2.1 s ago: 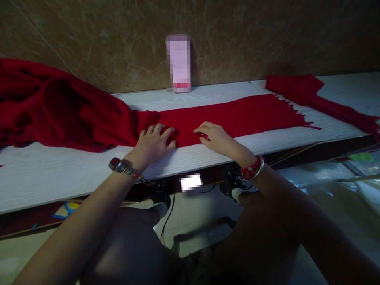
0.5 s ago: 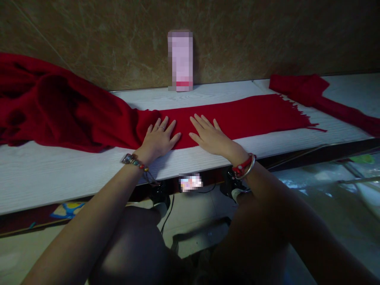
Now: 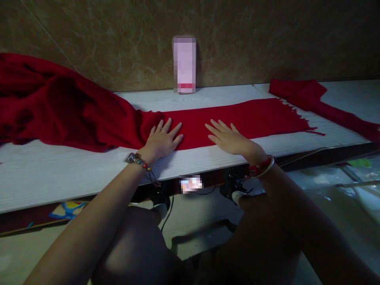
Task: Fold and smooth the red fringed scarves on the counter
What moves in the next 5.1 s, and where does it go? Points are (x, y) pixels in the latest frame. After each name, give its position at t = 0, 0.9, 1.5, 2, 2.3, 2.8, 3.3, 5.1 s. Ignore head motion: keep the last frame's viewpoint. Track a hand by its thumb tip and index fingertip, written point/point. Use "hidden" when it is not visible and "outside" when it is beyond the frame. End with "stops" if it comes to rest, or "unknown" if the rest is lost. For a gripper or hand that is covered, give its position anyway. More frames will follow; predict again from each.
left hand: (181, 135)/(179, 124) (187, 130)/(185, 121) (178, 121)/(170, 114) (178, 121)/(175, 112) (153, 120)/(146, 115) (174, 121)/(172, 110) (163, 121)/(158, 114) (109, 106)/(101, 106)

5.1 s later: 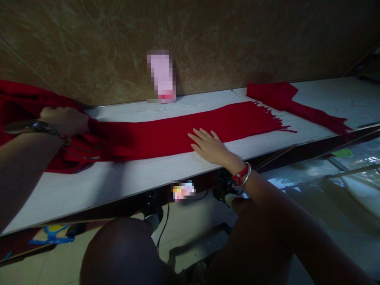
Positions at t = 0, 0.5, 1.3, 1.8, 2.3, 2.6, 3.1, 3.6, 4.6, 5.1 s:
left hand: (87, 121)/(79, 122) (177, 127)/(177, 117) (165, 139)/(164, 129) (153, 147)/(154, 137) (153, 149)/(154, 138) (153, 152)/(155, 141) (138, 158)/(152, 150) (139, 155)/(146, 154) (114, 156)/(126, 155) (138, 164)/(146, 157)
right hand: (192, 145)/(187, 135) (195, 147)/(190, 136) (205, 143)/(201, 132) (190, 145)/(185, 132) (211, 141)/(205, 132) (208, 137)/(202, 127) (171, 155)/(164, 153) (175, 148)/(173, 152) (176, 151)/(169, 153) (176, 156)/(164, 156)

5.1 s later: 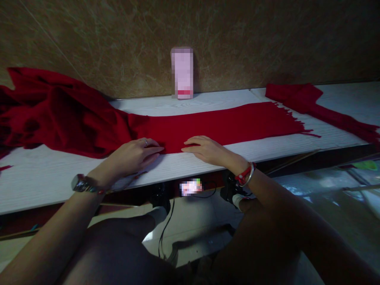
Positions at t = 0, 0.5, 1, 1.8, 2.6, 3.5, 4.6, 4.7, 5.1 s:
left hand: (158, 155)/(163, 150) (155, 143)/(151, 149) (161, 140)/(157, 138) unknown
right hand: (193, 151)/(180, 150) (192, 151)/(181, 150) (191, 151)/(180, 150) (191, 151)/(180, 149) (192, 151)/(181, 150) (193, 148)/(183, 147) (181, 145)/(181, 149) stops

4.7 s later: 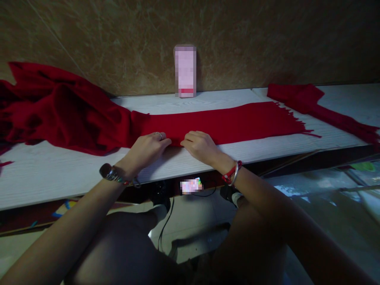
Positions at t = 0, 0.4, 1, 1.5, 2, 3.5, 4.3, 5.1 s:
left hand: (166, 143)/(167, 145) (168, 146)/(169, 148) (164, 154)/(174, 153) (170, 144)/(176, 142) (177, 142)/(183, 134) (177, 135)/(178, 126) (188, 141)/(183, 127) (190, 119)/(189, 119)
right hand: (183, 142)/(183, 148) (183, 144)/(182, 149) (190, 151)/(179, 155) (193, 152)/(182, 156) (192, 152)/(181, 156) (203, 138)/(192, 138) (198, 143)/(194, 132) (206, 146)/(199, 148)

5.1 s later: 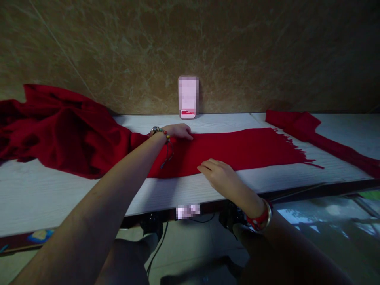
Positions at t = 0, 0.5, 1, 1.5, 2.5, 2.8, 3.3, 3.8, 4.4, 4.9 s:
long red fringed scarf: (181, 155) (183, 155) (228, 126) (234, 150) (198, 152) (174, 152) stops
left hand: (191, 141)/(190, 140) (192, 137)/(194, 134) (235, 97)/(240, 93) (273, 124)/(278, 125) (195, 166)/(201, 159) (160, 160)/(170, 157) (200, 172)/(204, 165) (187, 161)/(191, 160) (187, 159)/(191, 156) (181, 170)/(192, 171)
right hand: (205, 172)/(198, 172) (205, 168)/(202, 173) (282, 134)/(270, 139) (312, 157)/(301, 155) (232, 157)/(230, 145) (213, 159)/(212, 149) (226, 153)/(221, 144) (214, 170)/(207, 164) (213, 167)/(207, 169) (215, 170)/(210, 173)

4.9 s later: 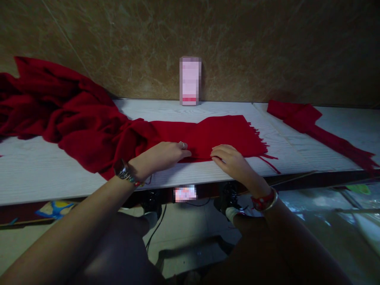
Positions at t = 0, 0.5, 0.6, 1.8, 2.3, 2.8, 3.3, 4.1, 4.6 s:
left hand: (180, 154)/(191, 156) (177, 158)/(191, 159) (179, 158)/(193, 156) (197, 151)/(202, 149) (197, 158)/(205, 156) (198, 163)/(205, 162) (214, 152)/(212, 138) (217, 153)/(208, 137) unknown
right hand: (213, 155)/(208, 158) (214, 156)/(208, 160) (214, 156)/(208, 160) (233, 148)/(226, 149) (234, 153)/(226, 156) (233, 157)/(227, 161) (226, 140)/(225, 130) (214, 132)/(212, 123) (239, 124)/(239, 119)

